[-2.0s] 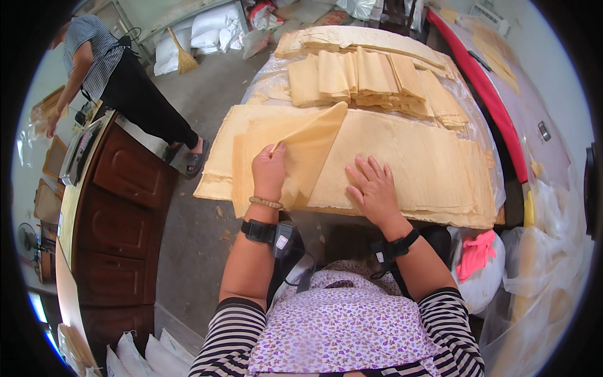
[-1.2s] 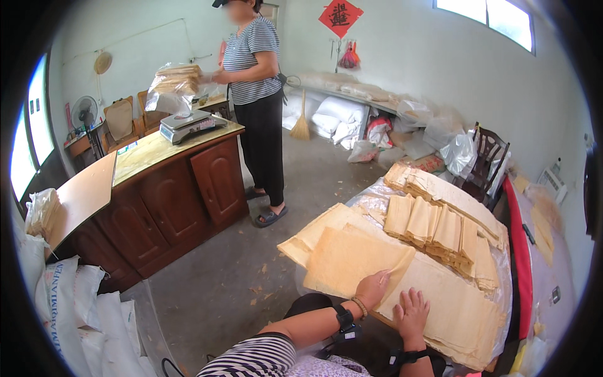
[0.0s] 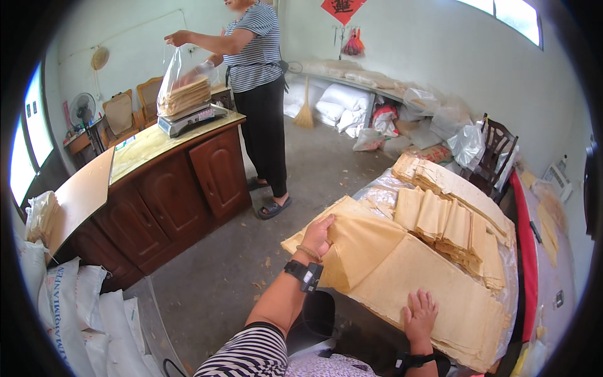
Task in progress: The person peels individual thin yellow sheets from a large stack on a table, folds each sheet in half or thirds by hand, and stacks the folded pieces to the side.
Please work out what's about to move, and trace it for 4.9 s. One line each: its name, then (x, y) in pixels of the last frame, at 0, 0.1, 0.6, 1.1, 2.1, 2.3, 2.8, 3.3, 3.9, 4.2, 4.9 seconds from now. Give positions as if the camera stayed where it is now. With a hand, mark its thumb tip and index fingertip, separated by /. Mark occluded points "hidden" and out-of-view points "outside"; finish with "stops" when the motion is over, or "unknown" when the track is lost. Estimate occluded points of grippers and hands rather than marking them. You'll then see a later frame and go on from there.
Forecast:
thin yellow sheet: (358, 245) (358, 243) (330, 208) (263, 161) (414, 278) (414, 275) (420, 281) (416, 293) (417, 296) (402, 281) (399, 272)
left hand: (332, 215)/(340, 215) (327, 212)/(335, 210) (303, 140)/(310, 139) (227, 88)/(233, 92) (365, 260)/(357, 252) (365, 260)/(358, 261) (362, 261)/(361, 262) (318, 239)/(318, 238) (332, 267)/(333, 263) (338, 267)/(340, 263) (337, 267)/(340, 264)

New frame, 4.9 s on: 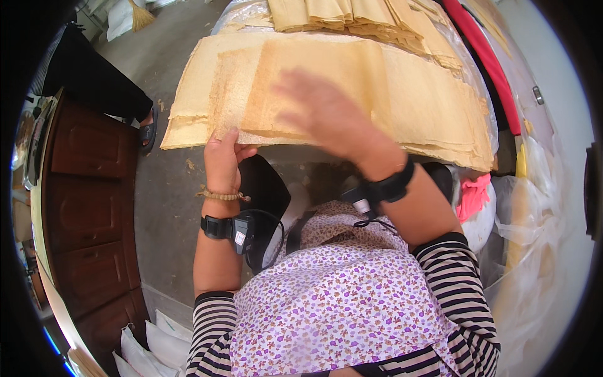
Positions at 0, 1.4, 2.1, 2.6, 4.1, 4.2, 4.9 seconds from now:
thin yellow sheet: (316, 83) (306, 97) (375, 119) (380, 99) (377, 106) (376, 108) outside
left hand: (234, 125)/(238, 118) (238, 118)/(228, 116) (286, 153)/(299, 129) (334, 95)/(327, 100) (375, 135)/(380, 102) (375, 135)/(380, 102) (340, 7)/(335, 10)
right hand: (290, 111)/(286, 83) (348, 93)/(355, 68) (413, 162)/(404, 150) (414, 119)/(415, 119) (406, 100)/(416, 91) (402, 99)/(413, 83) (426, 112)/(430, 102)

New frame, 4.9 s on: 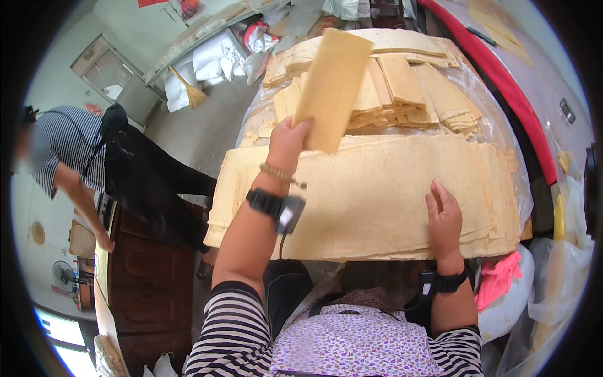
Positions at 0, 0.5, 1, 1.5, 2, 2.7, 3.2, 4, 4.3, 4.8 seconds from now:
thin yellow sheet: (333, 90) (311, 98) stops
thin yellow sheet: (367, 198) (367, 198) (367, 198) (367, 198) (349, 178) (358, 172) (359, 176) (359, 170) (365, 171) (366, 165)
left hand: (313, 117)/(314, 117) (300, 181)/(304, 181) (242, 246)/(247, 249) (240, 238)/(230, 229) (239, 246)/(240, 239) (263, 239)/(274, 242) (258, 234)/(275, 241) (253, 233)/(259, 248) (268, 209)/(269, 207) (273, 187)/(272, 182)
right hand: (429, 197)/(436, 182) (423, 202)/(427, 188) (343, 241)/(343, 217) (287, 254)/(277, 227) (269, 247)/(267, 236) (267, 238)/(271, 236) (261, 233)/(265, 232) (261, 204)/(272, 208) (261, 208)/(270, 209) (265, 200)/(279, 206)

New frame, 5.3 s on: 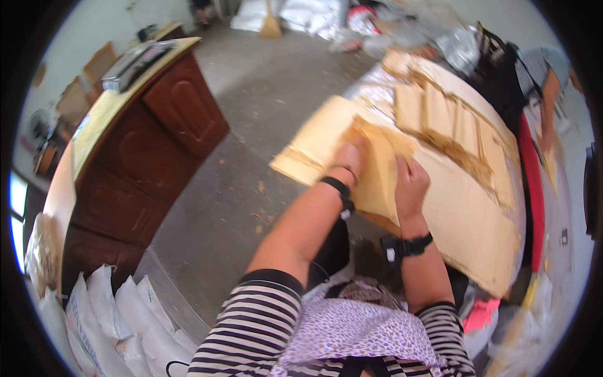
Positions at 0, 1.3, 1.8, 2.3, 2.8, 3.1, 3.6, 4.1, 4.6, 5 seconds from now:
thin yellow sheet: (429, 188) (421, 181) (428, 193) (433, 189) (452, 206) (473, 216) (487, 188) (415, 207) (420, 206) (427, 195)
left hand: (366, 138)/(360, 149) (384, 159)/(387, 147) (379, 169)/(388, 158) (379, 169)/(394, 160) (380, 168)/(391, 162) (378, 167)/(390, 160) (434, 225)/(439, 192) (387, 211)/(390, 208) (345, 185)/(347, 186) (390, 204)/(410, 183)
right hand: (400, 156)/(405, 171) (450, 184)/(441, 181) (468, 201)/(458, 202) (490, 178)/(486, 180) (508, 222)/(503, 221) (542, 245)/(539, 239) (502, 182)/(503, 172) (402, 274)/(385, 277) (473, 259)/(463, 254) (436, 223)/(440, 213)

